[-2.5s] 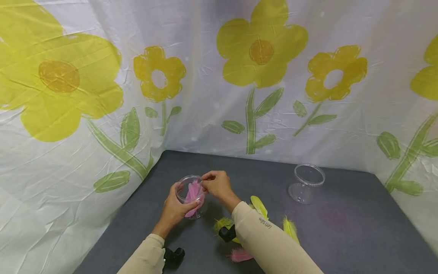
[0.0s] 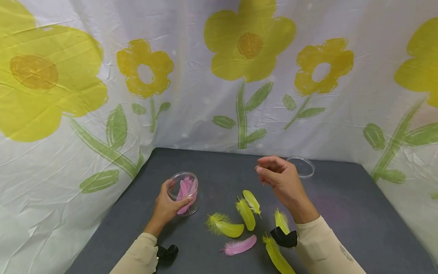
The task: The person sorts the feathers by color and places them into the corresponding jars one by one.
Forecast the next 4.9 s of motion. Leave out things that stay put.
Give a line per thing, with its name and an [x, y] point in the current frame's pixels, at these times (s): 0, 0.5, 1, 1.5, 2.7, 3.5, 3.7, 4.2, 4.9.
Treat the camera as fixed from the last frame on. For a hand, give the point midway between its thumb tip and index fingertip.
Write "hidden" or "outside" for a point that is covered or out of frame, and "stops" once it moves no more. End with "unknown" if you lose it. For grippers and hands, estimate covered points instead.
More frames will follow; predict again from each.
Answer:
slim pink feather: [240, 246] [240, 246] [240, 246] [240, 246] [238, 247] [246, 224] [246, 216] [239, 191] [209, 183]
right hand: [254, 166] [256, 189] [252, 212] [250, 224] [247, 234] [254, 214] [256, 205] [250, 182] [219, 172]

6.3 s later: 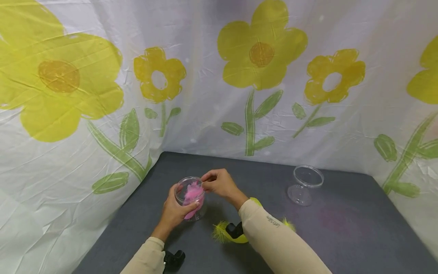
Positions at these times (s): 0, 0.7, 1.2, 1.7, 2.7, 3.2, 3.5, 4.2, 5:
clear plastic jar: [190, 199] [191, 198] [191, 198] [192, 197] [208, 180] [213, 176] stops
left hand: [186, 192] [185, 193] [186, 192] [187, 191] [202, 174] [207, 169] [207, 170] [207, 170] [199, 171]
right hand: [198, 183] [193, 185] [196, 186] [210, 186] [258, 189] [284, 188] [316, 168] [310, 173] [304, 175]

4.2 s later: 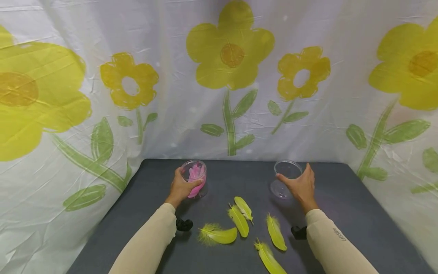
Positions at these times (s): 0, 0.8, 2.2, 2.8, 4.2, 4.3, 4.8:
clear plastic jar: [286, 180] [285, 180] [297, 208] [298, 212] [298, 212] [299, 212] hidden
left hand: [189, 173] [181, 176] [187, 207] [194, 218] [200, 230] stops
right hand: [289, 167] [284, 170] [297, 200] [298, 204] stops

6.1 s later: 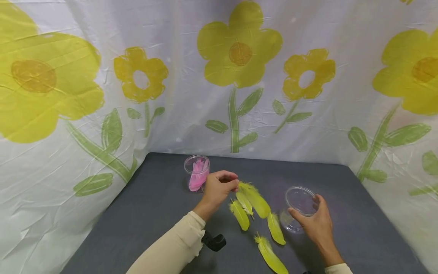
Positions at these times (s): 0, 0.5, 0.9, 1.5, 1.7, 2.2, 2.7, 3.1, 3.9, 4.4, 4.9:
fluffy curved yellow feather: [255, 199] [287, 187] [300, 194] [304, 201] [302, 203] [290, 214] stops
left hand: [235, 179] [265, 169] [278, 175] [289, 189] [291, 190] [293, 191] [283, 187] [265, 180] [230, 184] [226, 193] [230, 197]

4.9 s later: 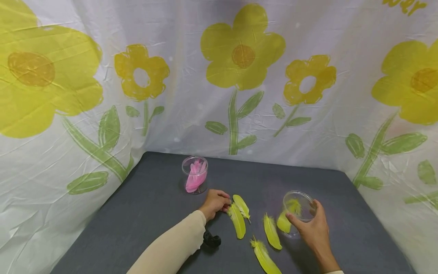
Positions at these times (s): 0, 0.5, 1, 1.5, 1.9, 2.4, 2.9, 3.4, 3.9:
yellow feather: [237, 221] [234, 215] [235, 196] [250, 187] [270, 185] [289, 194] [296, 205] [289, 214] [287, 214]
left hand: [227, 200] [222, 195] [222, 176] [235, 167] [251, 167] [269, 175] [281, 189] [285, 194] [282, 195]

